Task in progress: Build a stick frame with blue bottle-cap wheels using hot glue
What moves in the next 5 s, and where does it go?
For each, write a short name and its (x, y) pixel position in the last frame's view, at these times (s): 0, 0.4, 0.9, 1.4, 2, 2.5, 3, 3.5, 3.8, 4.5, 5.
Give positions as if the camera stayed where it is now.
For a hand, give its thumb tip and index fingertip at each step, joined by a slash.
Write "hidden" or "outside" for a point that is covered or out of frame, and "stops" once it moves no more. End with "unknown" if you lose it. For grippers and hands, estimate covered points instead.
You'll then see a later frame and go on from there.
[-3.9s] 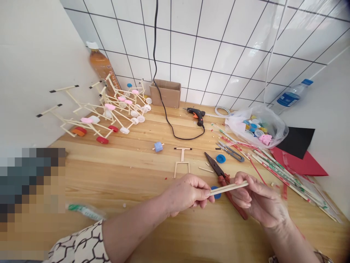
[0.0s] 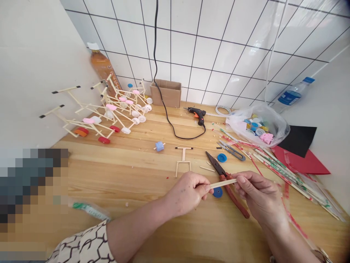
bundle of wooden sticks: (223, 183) (223, 183) (214, 163) (208, 155) (197, 144) (203, 148) (214, 159) (215, 161) (219, 165) stops
red-handled pliers: (225, 178) (225, 178) (225, 178) (228, 178) (226, 180) (224, 182) (219, 181) (220, 183) (221, 185) stops
left hand: (210, 187)/(211, 200) (209, 187)/(209, 199) (203, 171)/(204, 180) (199, 164)/(201, 172) (196, 155)/(196, 161) (197, 160)/(198, 168) (203, 169)/(201, 182) (204, 170)/(201, 184) (205, 174)/(203, 189) stops
right hand: (237, 179)/(233, 178) (237, 177)/(233, 178) (231, 190)/(241, 190) (235, 190)/(239, 198) (231, 197)/(223, 192) (227, 197)/(218, 188) (226, 199)/(214, 188) (222, 193)/(223, 187) (224, 194)/(219, 182) (220, 191)/(216, 181) (225, 191)/(218, 187)

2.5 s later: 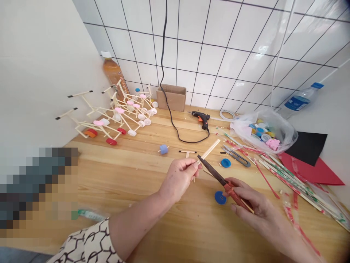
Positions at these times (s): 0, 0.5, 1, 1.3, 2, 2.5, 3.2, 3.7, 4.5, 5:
bundle of wooden sticks: (207, 153) (217, 164) (219, 166) (223, 171) stops
red-handled pliers: (227, 188) (223, 187) (224, 189) (225, 191) stops
left hand: (201, 164)/(201, 172) (206, 173)/(205, 187) (208, 175)/(204, 189) (208, 179)/(206, 194) (206, 179)/(204, 193) (207, 180)/(206, 194) (208, 179)/(206, 193) (210, 182)/(207, 196) stops
right hand: (231, 204)/(222, 194) (230, 206)/(218, 194) (226, 199)/(227, 193) (228, 201)/(222, 188) (223, 197)/(219, 186) (228, 198)/(222, 193) (226, 198)/(218, 190) (229, 206)/(219, 196) (229, 203)/(223, 201) (229, 203)/(224, 200)

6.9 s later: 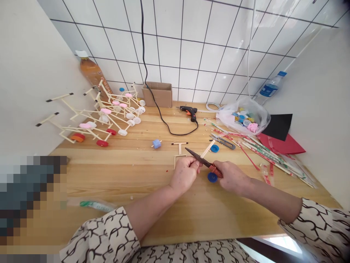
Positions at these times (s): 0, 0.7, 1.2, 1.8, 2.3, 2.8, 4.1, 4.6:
bundle of wooden sticks: (205, 152) (205, 151) (205, 151) (207, 152) (205, 151) (205, 152) (198, 160) (181, 151)
red-handled pliers: (211, 167) (210, 166) (208, 166) (210, 167) (209, 166) (209, 166) (226, 159) (240, 166)
left hand: (199, 161)/(201, 170) (199, 162)/(202, 169) (199, 162)/(202, 168) (200, 163)/(202, 171) (198, 162)/(201, 168) (199, 162)/(199, 173) (201, 160)/(203, 167) (190, 143)/(190, 147)
right hand: (219, 178)/(217, 176) (218, 179)/(214, 175) (219, 180)/(214, 176) (219, 180)/(219, 178) (217, 178)/(217, 176) (215, 179)/(217, 177) (230, 169)/(234, 171) (240, 175)/(242, 169)

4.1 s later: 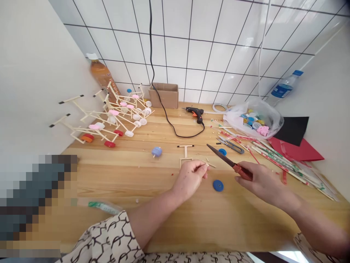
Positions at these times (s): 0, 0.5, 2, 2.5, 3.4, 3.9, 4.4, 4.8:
bundle of wooden sticks: (205, 165) (188, 156) (191, 155) (198, 160) (202, 164) (204, 166) (205, 168) (207, 170)
red-handled pliers: (236, 167) (251, 174) (244, 170) stops
short cut wooden stick: hidden hidden (227, 123) (202, 172) hidden hidden hidden hidden
left hand: (208, 166)/(210, 173) (197, 148)/(197, 151) (197, 153)/(197, 159) (201, 159)/(205, 166) (203, 163)/(204, 170) (204, 166)/(207, 173) (205, 168)/(207, 173) (207, 168)/(209, 175)
right hand: (238, 176)/(243, 179) (249, 183)/(252, 176) (229, 122)/(227, 122) (202, 167)/(203, 168) (200, 168)/(203, 173) (202, 170)/(205, 174) (202, 171)/(207, 175) (204, 172)/(208, 176)

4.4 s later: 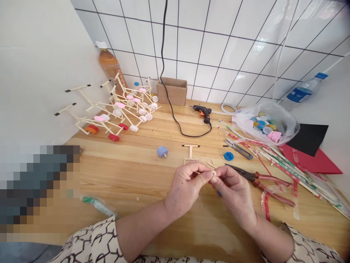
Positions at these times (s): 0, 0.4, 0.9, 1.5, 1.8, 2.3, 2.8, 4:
bundle of wooden sticks: (213, 173) (215, 175) (214, 176) (176, 171) (176, 172) (188, 163) (201, 155) (202, 161)
left hand: (213, 172)/(215, 179) (216, 174)/(218, 181) (214, 174)/(216, 183) (205, 183)/(205, 191) (209, 190)/(208, 194) (211, 180)/(214, 178) (212, 166)/(213, 171) (214, 169)/(210, 177)
right hand: (210, 176)/(214, 180) (212, 177)/(215, 182) (211, 183)/(212, 189) (208, 185)/(213, 198) (209, 191)/(211, 201) (207, 181)/(210, 194) (209, 175)/(209, 186) (209, 186)/(203, 190)

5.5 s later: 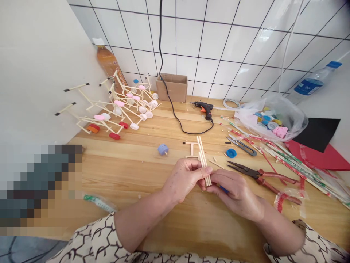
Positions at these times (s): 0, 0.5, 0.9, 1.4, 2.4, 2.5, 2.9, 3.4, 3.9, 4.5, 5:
bundle of wooden sticks: (204, 161) (205, 161) (204, 161) (211, 173) (216, 180) (216, 180) (219, 171) (222, 169) (223, 169) (212, 160) (205, 152)
left hand: (216, 169)/(211, 179) (218, 171)/(211, 180) (215, 170)/(209, 181) (219, 184)/(211, 194) (220, 192)/(210, 199) (220, 191)/(210, 198) (221, 176)/(225, 172) (220, 177)/(227, 183) (218, 174)/(214, 191) (208, 165)/(210, 175) (201, 157)/(204, 166)
right hand: (209, 187)/(207, 191) (211, 186)/(207, 191) (211, 185)/(206, 191) (213, 174)/(211, 174) (212, 179)/(215, 181) (212, 177)/(215, 179) (215, 171)/(215, 177) (215, 173)/(215, 178) (216, 172)/(219, 177) (266, 185)/(268, 183) (261, 184)/(260, 187)

